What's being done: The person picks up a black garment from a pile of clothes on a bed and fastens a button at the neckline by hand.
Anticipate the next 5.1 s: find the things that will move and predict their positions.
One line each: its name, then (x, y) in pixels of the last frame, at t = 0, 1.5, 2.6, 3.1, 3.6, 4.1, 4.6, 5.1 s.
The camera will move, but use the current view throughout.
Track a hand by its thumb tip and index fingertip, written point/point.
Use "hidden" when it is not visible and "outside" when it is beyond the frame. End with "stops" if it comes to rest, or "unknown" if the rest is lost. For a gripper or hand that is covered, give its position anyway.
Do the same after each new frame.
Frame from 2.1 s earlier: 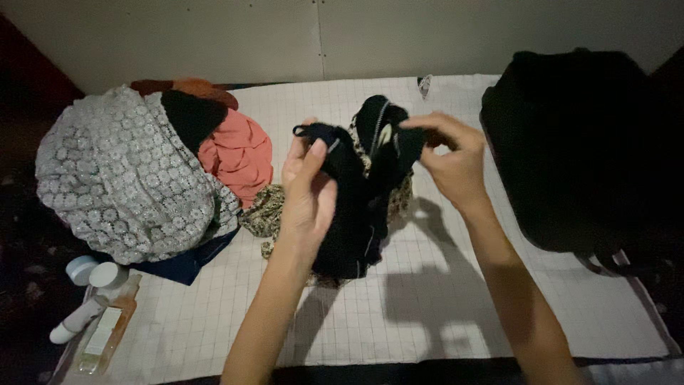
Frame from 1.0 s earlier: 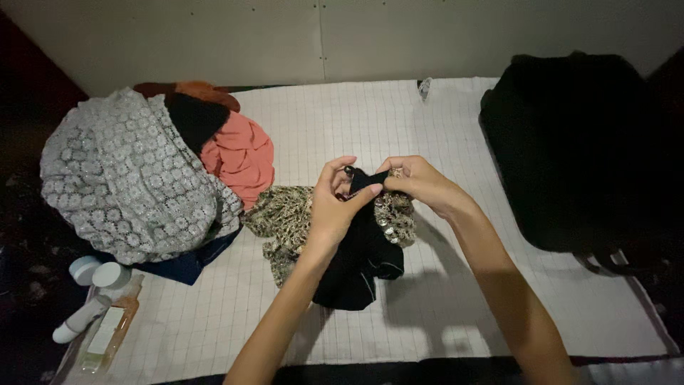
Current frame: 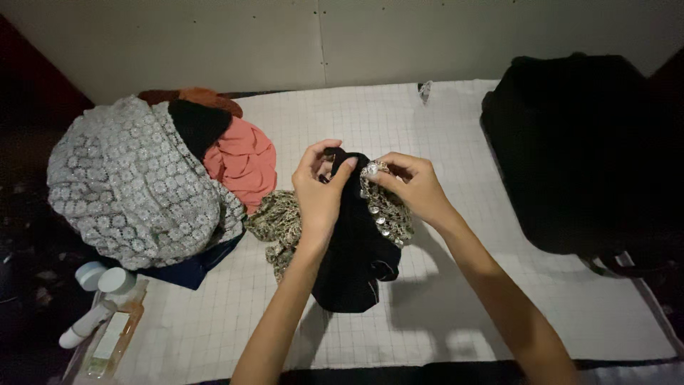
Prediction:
black garment with gold lace overlay: (347, 235) (350, 235) (346, 243) (351, 242) (354, 243) (352, 237) (362, 233) (361, 236)
left hand: (352, 161)/(341, 145) (355, 170)/(346, 157) (367, 190)/(365, 175) (363, 191)/(353, 184) (360, 188)/(351, 184) (354, 177)/(346, 176) (366, 174)/(358, 164) (371, 174)/(363, 162)
right hand: (373, 177)/(370, 175) (389, 162)/(385, 150) (378, 178)/(372, 172) (372, 183)/(363, 172) (377, 178)/(370, 173) (388, 166)/(379, 166) (414, 150)/(405, 140) (399, 160)/(389, 148)

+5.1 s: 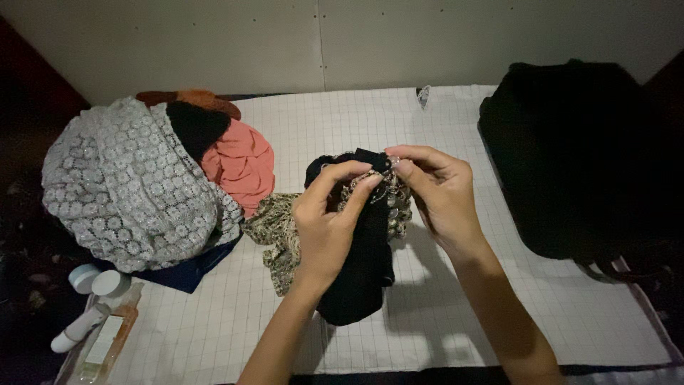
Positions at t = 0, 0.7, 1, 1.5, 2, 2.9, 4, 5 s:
black garment with gold lace overlay: (361, 242) (360, 243) (360, 242) (360, 243) (360, 241) (381, 242) (375, 251) (373, 245)
left hand: (372, 180)/(364, 168) (375, 182)/(369, 169) (379, 182)/(373, 171) (376, 182)/(374, 166) (373, 175)/(370, 160) (394, 149)/(382, 132) (379, 164)/(369, 151) (377, 162)/(365, 151)
right hand: (400, 166)/(389, 154) (394, 172)/(385, 159) (394, 172)/(386, 159) (392, 177)/(384, 163) (383, 183)/(380, 156) (426, 144)/(418, 121) (394, 180)/(395, 152) (413, 151)/(408, 132)

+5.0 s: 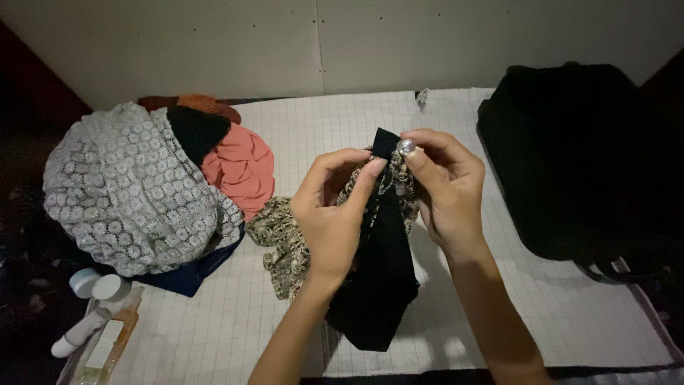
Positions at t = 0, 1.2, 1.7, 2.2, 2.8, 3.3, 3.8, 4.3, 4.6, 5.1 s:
black garment with gold lace overlay: (372, 248) (374, 250) (374, 244) (366, 242) (365, 245) (359, 258) (355, 259) (359, 263) stops
left hand: (376, 166)/(364, 155) (381, 168)/(369, 158) (374, 162)/(325, 147) (360, 144)/(325, 140) (359, 150)/(339, 146) (352, 162)/(348, 151) (363, 180)/(362, 168) (374, 190)/(366, 182) (377, 193)/(372, 178) (380, 195)/(375, 173)
right hand: (412, 154)/(406, 137) (405, 158)/(400, 141) (416, 153)/(412, 134) (420, 156)/(416, 137) (420, 154)/(416, 135) (387, 185)/(384, 159) (388, 203)/(379, 178) (390, 185)/(389, 172) (397, 175)/(391, 166) (391, 178)/(383, 170)

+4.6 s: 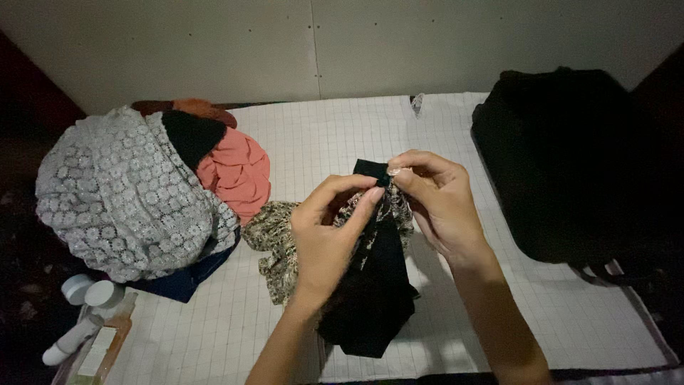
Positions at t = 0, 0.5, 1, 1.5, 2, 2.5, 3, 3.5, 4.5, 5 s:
black garment with gold lace overlay: (361, 263) (361, 265) (359, 264) (358, 265) (355, 264) (352, 263) (350, 265) (349, 265) (349, 272) (347, 274)
left hand: (376, 194)/(372, 179) (380, 196)/(374, 174) (370, 194)/(362, 178) (370, 194)/(366, 176) (370, 193)/(365, 173) (365, 195)/(366, 177) (365, 200)/(368, 178) (366, 203)/(368, 182) (364, 207)/(366, 190) (364, 211)/(369, 194)
right hand: (397, 176)/(391, 166) (391, 178)/(383, 170) (384, 192)/(374, 173) (383, 188)/(375, 176) (384, 186)/(374, 177) (382, 187)/(372, 179) (387, 188)/(377, 180) (384, 192)/(374, 181) (386, 198)/(378, 195) (387, 199)/(384, 199)

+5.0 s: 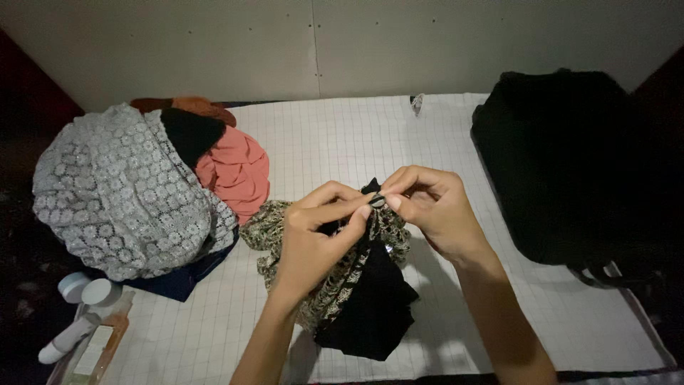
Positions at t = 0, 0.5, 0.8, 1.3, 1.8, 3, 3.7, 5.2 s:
black garment with gold lace overlay: (348, 274) (347, 273) (351, 269) (350, 272) (346, 275) (344, 287) (343, 274) (346, 271)
left hand: (366, 210)/(371, 193) (363, 212)/(369, 198) (372, 206)/(380, 190) (365, 204)/(369, 197) (369, 215)/(375, 215) (359, 252)/(348, 252) (290, 210)/(282, 207) (343, 188)/(340, 182)
right hand: (389, 198)/(387, 198) (384, 199)/(382, 200) (397, 192)/(392, 191) (394, 198)/(385, 193) (398, 202)/(388, 196) (391, 255)/(406, 254) (398, 202)/(425, 218) (374, 243)/(365, 206)

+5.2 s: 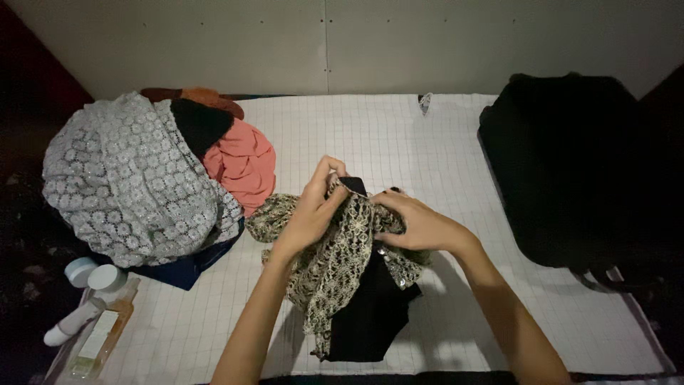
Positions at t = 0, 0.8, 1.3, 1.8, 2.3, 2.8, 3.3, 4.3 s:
black garment with gold lace overlay: (347, 267) (348, 275) (346, 275) (347, 276) (348, 276) (354, 267) (371, 224) (357, 253)
left hand: (347, 185)/(345, 179) (331, 213)/(339, 213) (364, 260)/(361, 221) (355, 242)/(358, 236) (351, 251)/(353, 225) (363, 235)/(368, 226) (392, 151)/(401, 139) (373, 165)/(379, 165)
right hand: (376, 241)/(367, 204) (401, 283)/(409, 269) (389, 249)/(379, 242) (383, 243)/(380, 237) (396, 258)/(409, 251) (407, 228)/(403, 220) (445, 139)/(401, 132) (387, 218)/(386, 200)

